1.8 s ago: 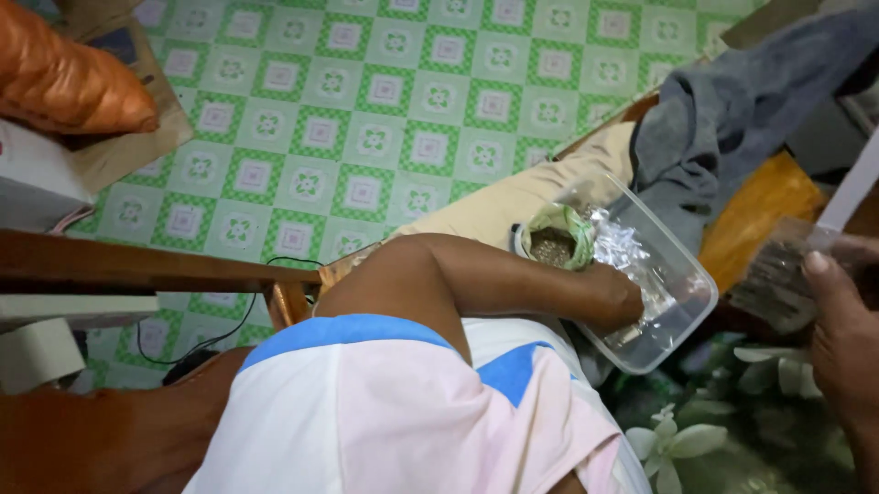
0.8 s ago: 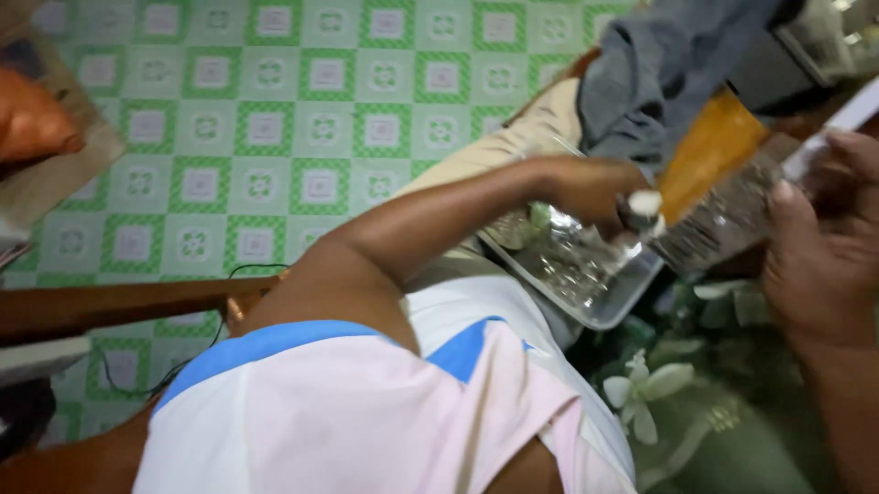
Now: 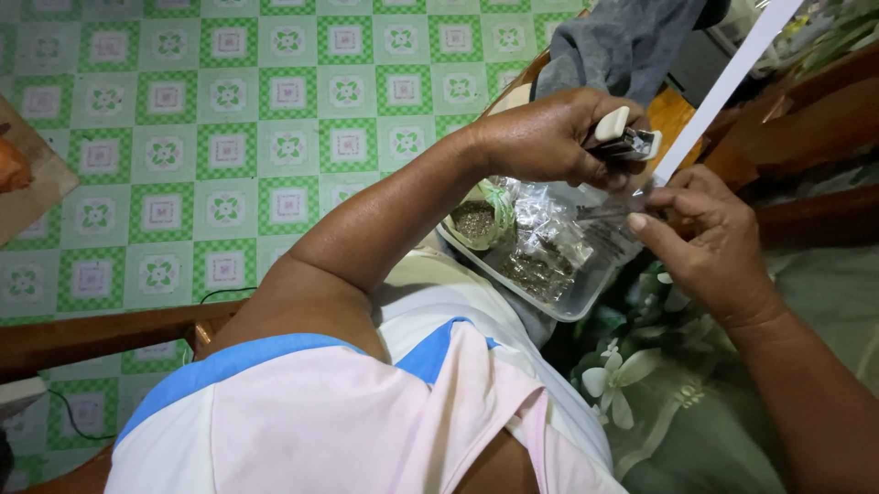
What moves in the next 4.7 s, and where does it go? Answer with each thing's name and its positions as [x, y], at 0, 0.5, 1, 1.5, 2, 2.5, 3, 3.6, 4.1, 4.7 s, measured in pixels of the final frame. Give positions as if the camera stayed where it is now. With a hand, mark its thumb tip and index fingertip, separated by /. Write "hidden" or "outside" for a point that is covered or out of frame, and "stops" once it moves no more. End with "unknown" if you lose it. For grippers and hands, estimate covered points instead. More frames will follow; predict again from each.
small white stapler: [625, 139] [634, 133] [634, 161] [642, 163] [644, 124] [619, 106] [619, 105] [587, 89] [614, 137] [628, 142]
white paper strip with spice packets: [643, 199] [655, 204] [654, 215] [656, 227] [676, 196] [663, 191] [661, 194] [675, 189] stops
left hand: [620, 190]/[629, 164] [648, 183]/[654, 153] [638, 210]/[635, 198] [649, 207]/[680, 180] [664, 164]/[671, 131] [657, 129]/[637, 123] [657, 125]/[632, 121] [642, 112]/[637, 93] [656, 159]/[663, 133] [660, 162]/[670, 139]
right hand: [635, 217]/[642, 207] [654, 208]/[656, 202] [665, 212]/[662, 210] [678, 197]/[668, 210] [697, 178]/[685, 186] [660, 196]/[673, 184] [655, 195]/[671, 185] [686, 183]/[695, 185] [692, 181]/[702, 178] [689, 181]/[703, 182]

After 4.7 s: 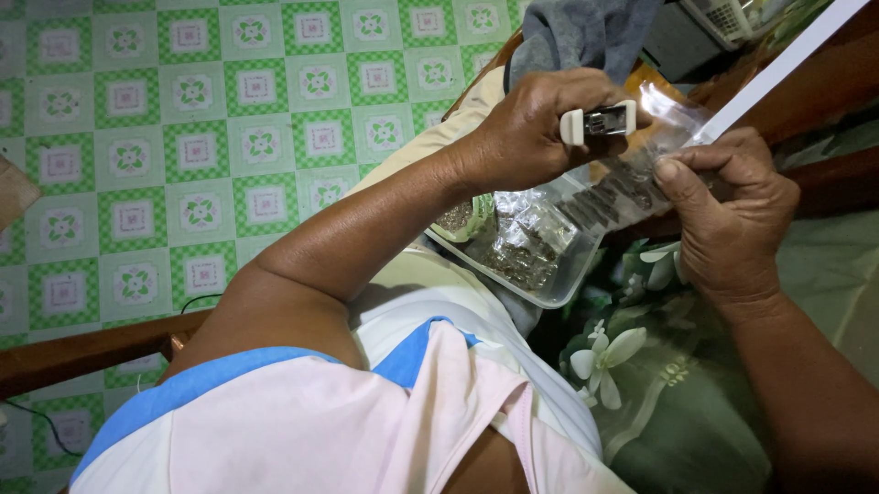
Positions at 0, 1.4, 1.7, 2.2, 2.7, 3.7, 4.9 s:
small white stapler: [599, 123] [616, 154] [613, 160] [624, 170] [610, 147] [576, 95] [601, 100]
white paper strip with spice packets: [651, 165] [627, 198] [633, 187] [645, 185] [624, 195] [631, 185] [633, 177]
left hand: [632, 143]/[641, 119] [606, 171]/[620, 163] [605, 178]/[611, 169] [618, 185]/[624, 164] [604, 170]/[601, 159] [604, 137]/[597, 127] [634, 135]/[624, 121]
right hand: [663, 160]/[677, 160] [636, 177]/[647, 174] [636, 178]/[644, 177] [643, 176]/[645, 191] [646, 179]/[647, 172] [652, 183]/[643, 171] [650, 184]/[661, 137]

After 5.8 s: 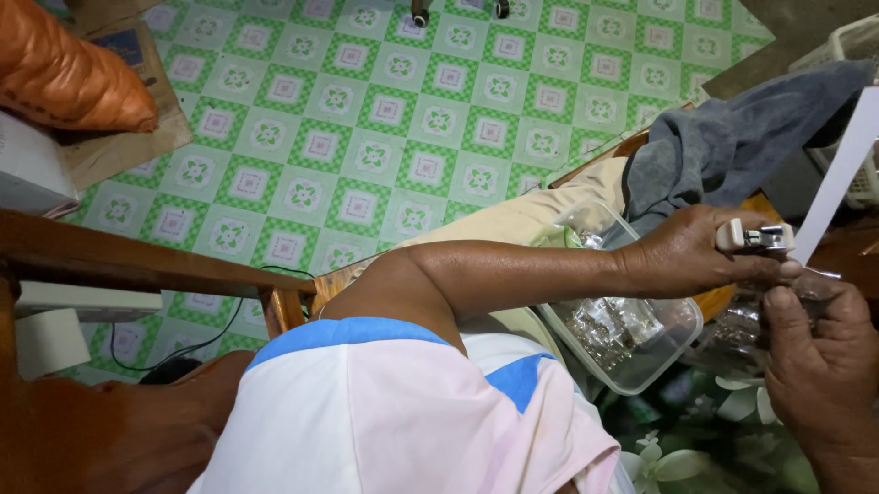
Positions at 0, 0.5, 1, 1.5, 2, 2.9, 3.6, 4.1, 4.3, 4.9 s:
small white stapler: [754, 237] [751, 240] [750, 214] [742, 250] [760, 270] [758, 273] [756, 287] [760, 264] [751, 252] [730, 222]
white paper strip with spice packets: [769, 302] [776, 302] [784, 298] [768, 304] [765, 310] [770, 314] [765, 324] [772, 304] [768, 302] [777, 297]
left hand: [792, 270]/[781, 263] [785, 273]/[766, 265] [770, 242]/[738, 226] [737, 307]/[750, 237] [758, 316]/[756, 255] [765, 308]/[760, 269] [757, 302]/[748, 275] [773, 296]/[757, 257] [767, 285]/[732, 249] [745, 268]/[714, 224]
right hand: [781, 293]/[786, 274] [777, 298]/[781, 284] [790, 293]/[797, 284] [769, 304]/[777, 297] [765, 307]/[769, 310] [760, 314]/[797, 264] [730, 311]/[776, 293] [734, 304]/[784, 267] [733, 304]/[782, 256] [766, 296]/[803, 261]

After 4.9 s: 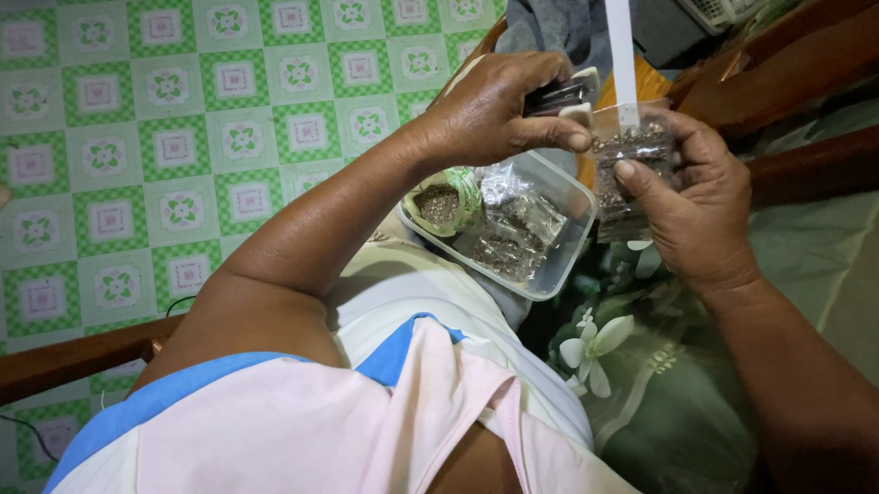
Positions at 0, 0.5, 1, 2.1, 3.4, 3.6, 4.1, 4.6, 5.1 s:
small white stapler: [566, 100] [561, 94] [558, 142] [525, 233] [546, 124] [549, 116] [555, 104] [560, 73] [556, 67]
white paper strip with spice packets: [632, 162] [640, 155] [659, 145] [654, 148] [668, 142] [666, 143] [661, 146] [620, 173] [614, 175]
small clear spice packet: hidden hidden hidden hidden [553, 172] [554, 171] [566, 163] [587, 142] [599, 130]
left hand: [590, 145]/[555, 107] [586, 136]/[549, 108] [581, 166]/[560, 158] [501, 220]/[507, 222] [543, 157]/[545, 155] [548, 155]/[553, 149] [572, 145]/[563, 138] [598, 119]/[579, 105] [603, 113]/[574, 93]
right hand: [622, 164]/[645, 116] [640, 151]/[662, 107] [667, 137]/[698, 95] [660, 142]/[687, 101] [675, 135]/[699, 94] [674, 139]/[699, 96] [662, 144]/[688, 97] [619, 168]/[629, 120] [615, 173]/[624, 129]

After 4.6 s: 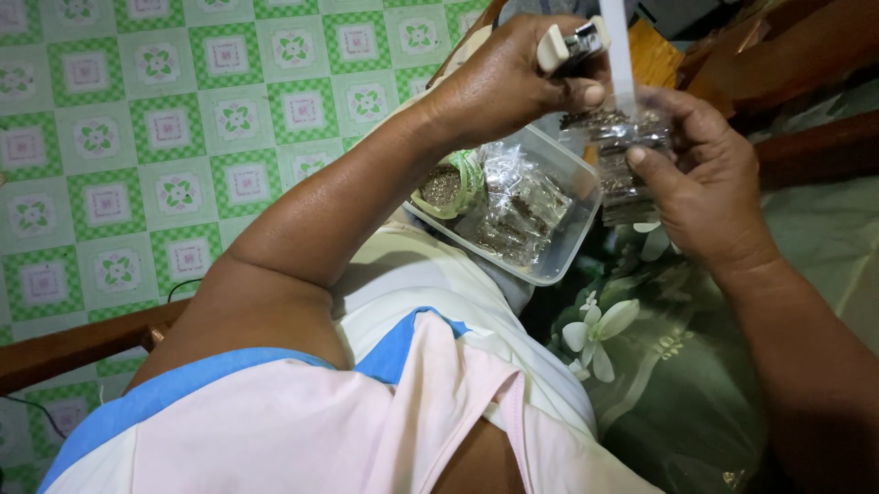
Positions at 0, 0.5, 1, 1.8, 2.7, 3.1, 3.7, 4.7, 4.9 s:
small white stapler: [571, 45] [568, 38] [582, 47] [601, 76] [573, 101] [593, 114] [604, 120] [615, 146] [615, 147]
white paper strip with spice packets: [632, 154] [625, 156] [628, 150] [636, 150] [633, 151] [624, 153] [621, 157] [629, 170] [629, 171]
small clear spice packet: [599, 121] [612, 108] [626, 111] [639, 124] hidden hidden hidden hidden hidden
left hand: [611, 96]/[592, 81] [617, 89]/[586, 67] [631, 82]/[606, 68] [647, 104]/[629, 84] [580, 156]/[587, 74] [577, 157]/[595, 90] [594, 159]/[590, 107] [605, 155]/[596, 126] [601, 160]/[594, 129]
right hand: [631, 149]/[644, 96] [627, 154]/[638, 106] [648, 155]/[640, 105] [647, 133]/[647, 121] [646, 136]/[649, 126] [638, 143]/[638, 135] [634, 147]/[636, 144] [605, 172]/[636, 128] [604, 174]/[635, 133]

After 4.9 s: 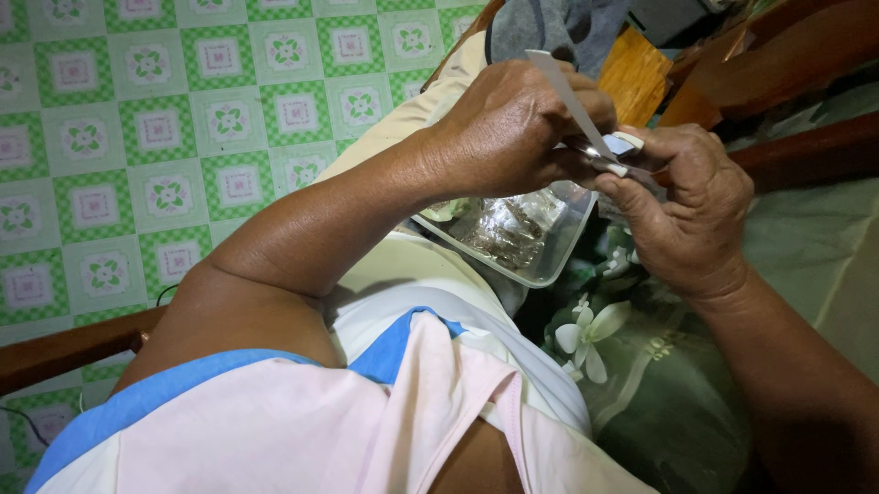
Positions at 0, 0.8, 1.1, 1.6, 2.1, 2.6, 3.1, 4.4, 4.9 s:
small white stapler: [608, 152] [595, 113] [591, 103] [603, 93] [588, 93] [571, 103] [568, 92] [563, 107] [571, 122]
white paper strip with spice packets: [622, 176] [627, 152] [634, 150] [633, 155] [631, 159] [641, 145] [636, 129] [650, 124] [648, 126]
left hand: [595, 164]/[589, 134] [598, 161]/[584, 108] [602, 152]/[591, 100] [602, 143]/[600, 93] [599, 144]/[592, 103] [583, 145]/[570, 110] [586, 130]/[561, 115] [597, 153]/[603, 110] [600, 162]/[610, 125]
right hand: [598, 178]/[628, 138] [629, 151]/[644, 98] [631, 144]/[626, 97] unknown

